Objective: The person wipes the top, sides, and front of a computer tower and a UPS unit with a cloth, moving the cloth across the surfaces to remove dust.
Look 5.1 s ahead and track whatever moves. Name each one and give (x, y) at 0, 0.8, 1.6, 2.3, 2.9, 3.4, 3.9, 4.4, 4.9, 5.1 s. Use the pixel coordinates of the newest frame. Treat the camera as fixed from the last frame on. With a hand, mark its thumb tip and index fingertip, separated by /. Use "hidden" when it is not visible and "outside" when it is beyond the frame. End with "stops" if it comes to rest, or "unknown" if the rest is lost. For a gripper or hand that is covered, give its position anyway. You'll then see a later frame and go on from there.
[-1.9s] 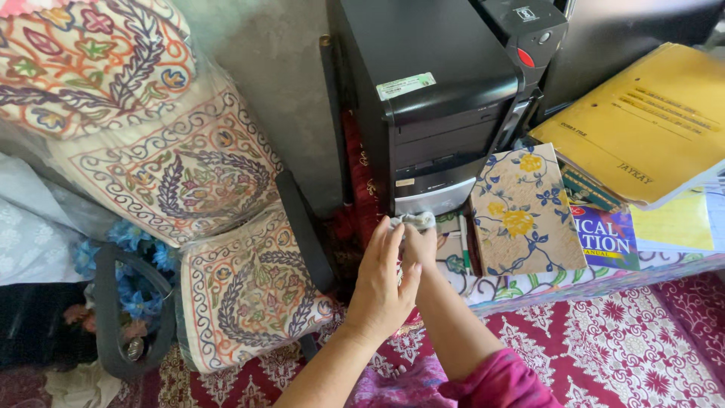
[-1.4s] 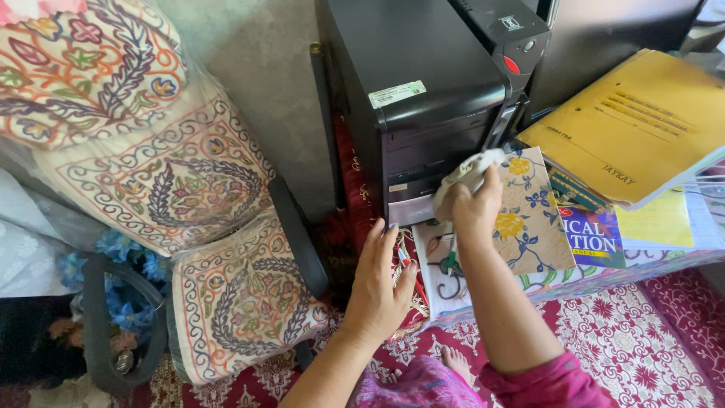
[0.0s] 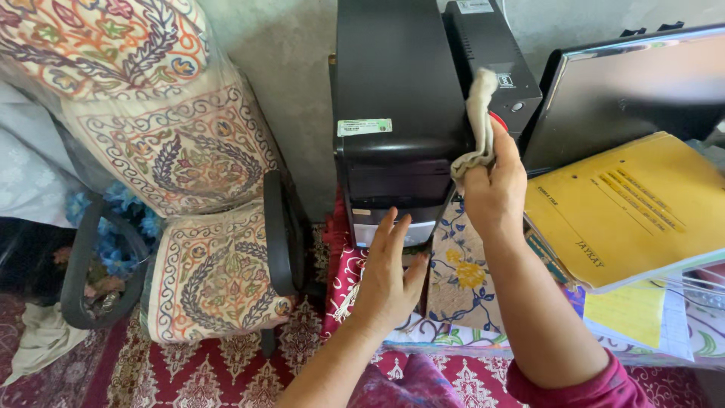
off-white dusting cloth: (479, 127) (446, 134) (402, 248) (408, 198) (437, 200) (406, 203) (393, 204) (369, 183) (413, 174) (370, 204)
left hand: (423, 256)/(402, 218) (388, 253)/(363, 218) (350, 258)/(325, 227) (370, 251)/(348, 221) (379, 257)/(358, 226) (379, 259)/(357, 228) (379, 257)/(359, 226) (364, 255)/(343, 224) (375, 252)/(356, 222) (368, 252)/(348, 222)
right hand: (478, 173)/(478, 127) (410, 170)/(399, 133) (394, 270)/(382, 255) (414, 240)/(386, 221) (426, 231)/(412, 211) (392, 240)/(381, 215) (386, 251)/(369, 220) (368, 213)/(348, 188) (403, 190)/(390, 177) (369, 249)/(354, 228)

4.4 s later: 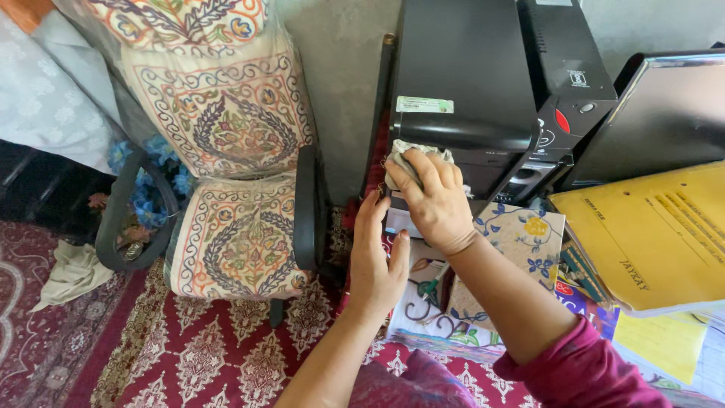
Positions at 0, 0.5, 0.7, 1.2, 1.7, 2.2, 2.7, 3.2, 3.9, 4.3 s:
off-white dusting cloth: (417, 161) (463, 157) (409, 185) (420, 207) (450, 211) (477, 189) (473, 232) (520, 180) (445, 118) (530, 114)
left hand: (402, 233)/(385, 198) (413, 231)/(398, 198) (406, 230)/(390, 197) (395, 241)/(380, 212) (405, 240)/(391, 210) (414, 236)/(401, 204) (440, 239)/(429, 207) (464, 243)/(452, 208) (404, 186)/(388, 146) (378, 149)/(369, 113)
right hand: (410, 191)/(395, 162) (449, 173)/(439, 157) (402, 230)/(390, 207) (412, 244)/(397, 217) (453, 247)/(440, 235) (475, 217)/(454, 203) (488, 224)/(499, 191) (516, 196)/(547, 143) (411, 163)/(409, 108) (514, 99)/(522, 80)

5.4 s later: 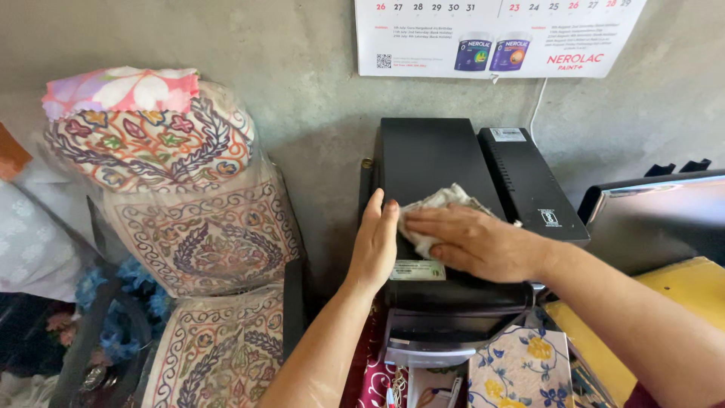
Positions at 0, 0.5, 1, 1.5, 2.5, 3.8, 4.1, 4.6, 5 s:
off-white dusting cloth: (439, 213) (449, 128) (418, 174) (451, 136) (412, 233) (432, 255) (480, 274) (455, 278) (590, 274)
left hand: (385, 203)/(380, 189) (407, 213)/(381, 184) (397, 215)/(380, 192) (398, 213)/(381, 192) (365, 232)/(397, 228) (390, 238)/(382, 219) (391, 242)/(384, 224) (387, 245)/(382, 224) (425, 246)/(404, 217)
right hand: (434, 255)/(408, 222) (432, 128)/(425, 113) (412, 199)/(386, 179) (438, 130)/(436, 115) (393, 272)/(367, 241) (417, 280)/(402, 256) (473, 313)/(462, 276) (424, 308)/(414, 277) (595, 272)/(589, 241)

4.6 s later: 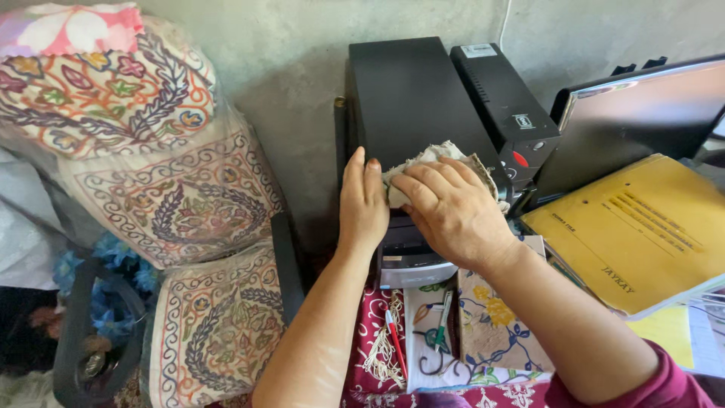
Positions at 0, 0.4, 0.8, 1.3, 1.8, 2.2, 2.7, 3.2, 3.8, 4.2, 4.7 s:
off-white dusting cloth: (439, 172) (560, 157) (516, 97) (489, 51) (489, 63) (512, 84) (503, 73) (535, 162) (536, 175) (550, 207) (551, 182)
left hand: (372, 163)/(364, 148) (408, 152)/(384, 128) (524, 154)/(520, 114) (540, 167)/(530, 125) (545, 166)/(532, 124) (542, 166)/(531, 124) (540, 164)/(532, 125) (524, 152)/(510, 104) (531, 154)/(531, 120) stops
right hand: (414, 207)/(401, 177) (565, 154)/(558, 125) (522, 119)/(503, 102) (482, 58)/(472, 49) (488, 73)/(476, 62) (517, 100)/(507, 88) (501, 68)/(494, 57) (519, 198)/(498, 178) (536, 140)/(525, 123) (548, 186)/(532, 178) (563, 148)/(539, 136)

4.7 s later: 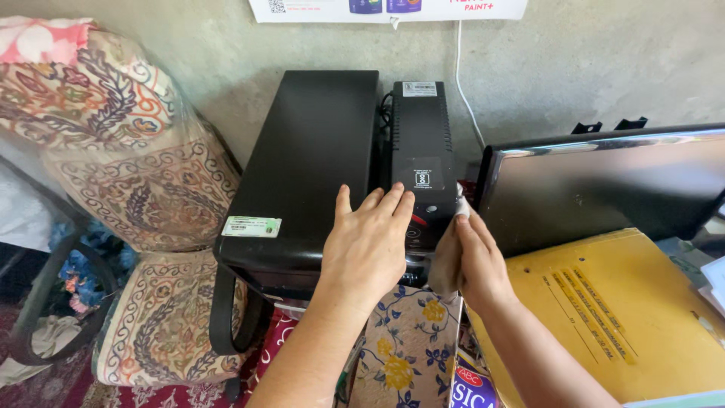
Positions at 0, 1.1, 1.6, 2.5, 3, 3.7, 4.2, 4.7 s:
off-white dusting cloth: (451, 247) (437, 165) (430, 173) (388, 130) (397, 139) (419, 102) (420, 114) (421, 128)
left hand: (391, 227)/(403, 189) (393, 227)/(403, 190) (393, 226)/(390, 207) (391, 221)/(390, 194) (391, 221)/(388, 197) (395, 227)/(398, 197) stops
right hand: (465, 213)/(452, 192) (443, 167)/(438, 147) (424, 200)/(408, 172) (388, 130)/(387, 124) (397, 174)/(384, 155) (420, 115)/(413, 100) (423, 125)/(417, 109) (423, 149)/(414, 128)

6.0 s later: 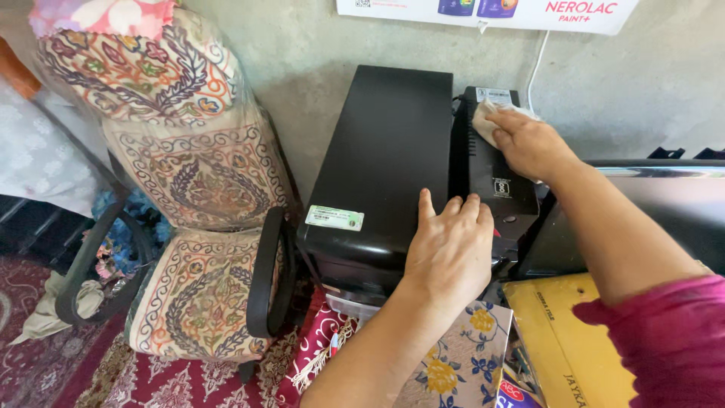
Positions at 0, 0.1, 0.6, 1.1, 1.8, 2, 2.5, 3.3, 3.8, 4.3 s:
off-white dusting cloth: (498, 121) (488, 123) (505, 117) (491, 156) (501, 105) (510, 149) (507, 113) (503, 129) (491, 145) (486, 100)
right hand: (497, 132)/(491, 112) (482, 136)/(473, 115) (507, 128)/(497, 108) (490, 186)/(471, 156) (498, 116)/(499, 105) (514, 182)/(514, 162) (509, 108)/(512, 96) (504, 141)/(502, 126) (486, 175)/(477, 146) (473, 100)/(468, 83)

